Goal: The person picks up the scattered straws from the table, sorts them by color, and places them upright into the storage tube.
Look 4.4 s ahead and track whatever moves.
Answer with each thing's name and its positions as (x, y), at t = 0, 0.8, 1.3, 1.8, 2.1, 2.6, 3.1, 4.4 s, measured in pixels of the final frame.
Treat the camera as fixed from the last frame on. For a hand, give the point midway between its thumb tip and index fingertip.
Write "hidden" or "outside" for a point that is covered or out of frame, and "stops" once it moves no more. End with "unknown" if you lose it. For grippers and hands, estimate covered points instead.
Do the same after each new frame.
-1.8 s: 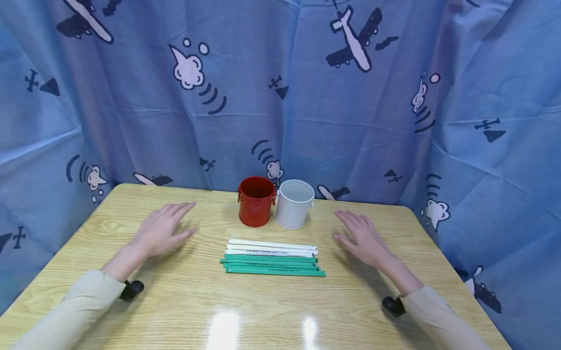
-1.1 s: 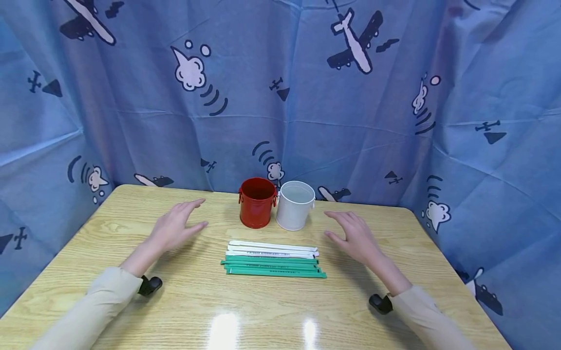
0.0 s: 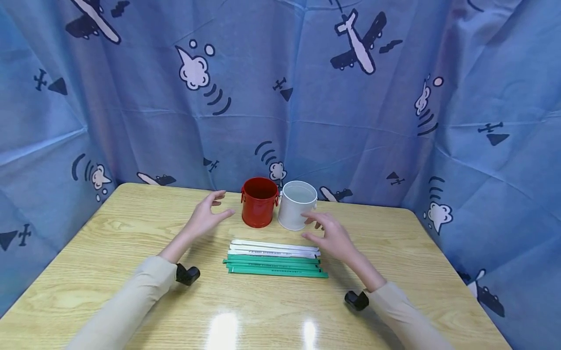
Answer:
white paper-wrapped straw: (275, 245) (275, 245) (275, 245) (275, 245) (275, 246) (276, 246) (277, 248) (288, 225)
left hand: (239, 199) (250, 195) (256, 196) (260, 197) stops
right hand: (311, 224) (291, 236) (287, 241) (286, 244) (285, 245) (286, 248) (288, 246) (300, 226)

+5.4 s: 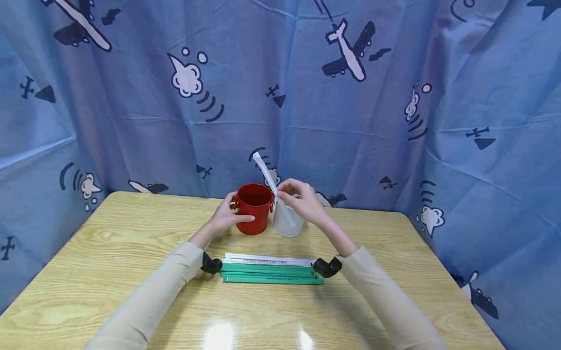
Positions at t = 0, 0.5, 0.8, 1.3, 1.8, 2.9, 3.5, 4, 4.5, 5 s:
white paper-wrapped straw: (275, 193) (271, 175) (269, 168) (269, 162) (257, 173) (248, 185) (242, 191) (248, 190) stops
right hand: (287, 193) (283, 178) (281, 171) (279, 166) (268, 177) (260, 187) (260, 189) (262, 191) (265, 197) (271, 206)

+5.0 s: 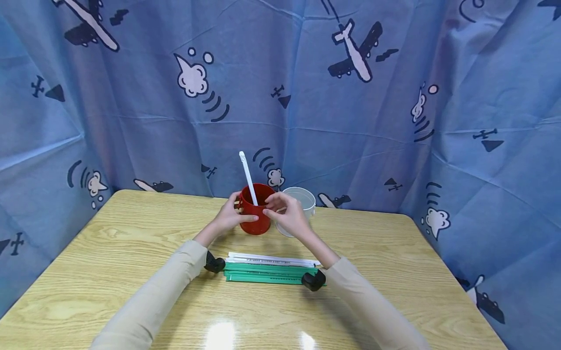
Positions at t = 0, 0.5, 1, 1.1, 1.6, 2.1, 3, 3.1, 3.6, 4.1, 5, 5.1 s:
white paper-wrapped straw: (273, 258) (273, 258) (273, 258) (273, 258) (273, 258) (273, 258) (273, 259) (273, 259) (273, 260) (274, 258) (275, 247) (275, 246)
right hand: (275, 206) (279, 219) (281, 229) (281, 232) (282, 244) (283, 254) (283, 261) (283, 261) (282, 261) (283, 260) (286, 249) (286, 247)

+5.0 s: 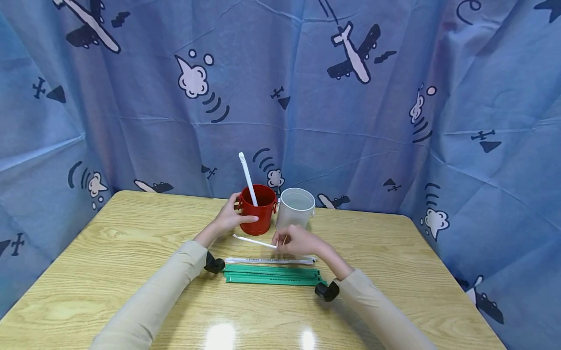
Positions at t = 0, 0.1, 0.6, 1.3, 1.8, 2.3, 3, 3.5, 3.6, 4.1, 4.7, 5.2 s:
white paper-wrapped straw: (275, 247) (275, 246) (277, 236) (276, 221) (272, 210) (272, 197) (273, 178) (275, 165) (276, 164) (271, 160) (263, 172) (257, 178)
right hand: (285, 249) (285, 248) (287, 238) (284, 221) (281, 209) (281, 196) (283, 178) (285, 168) (286, 166) (281, 163) (272, 172) (269, 177)

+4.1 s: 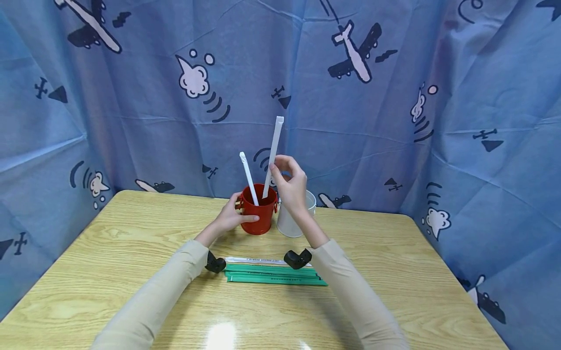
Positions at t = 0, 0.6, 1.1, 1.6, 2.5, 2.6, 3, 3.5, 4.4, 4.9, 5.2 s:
white paper-wrapped straw: (272, 159) (264, 171) (258, 178) (256, 183) (255, 189) stops
right hand: (282, 162) (273, 171) (270, 176) (267, 183) (267, 188) (267, 188) (268, 189) (273, 198) (275, 228) (279, 241) (279, 251)

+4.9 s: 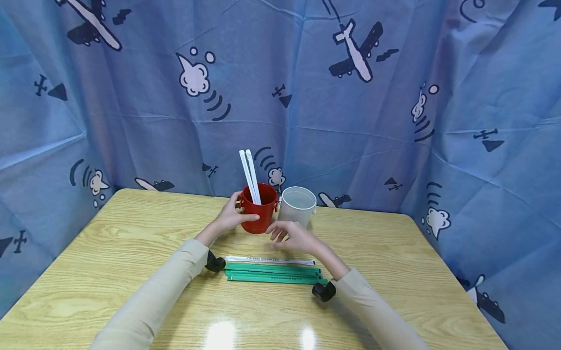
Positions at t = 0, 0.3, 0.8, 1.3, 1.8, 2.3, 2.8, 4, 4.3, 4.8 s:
white wrapped straw with printed text: (270, 261) (270, 261) (270, 261) (270, 260) (272, 259) (277, 254) (278, 245) (272, 206) (271, 196) (265, 186)
right hand: (279, 240) (279, 250) (280, 255) (279, 259) (281, 259) (288, 254) (290, 245) (283, 207) (281, 197) (274, 184)

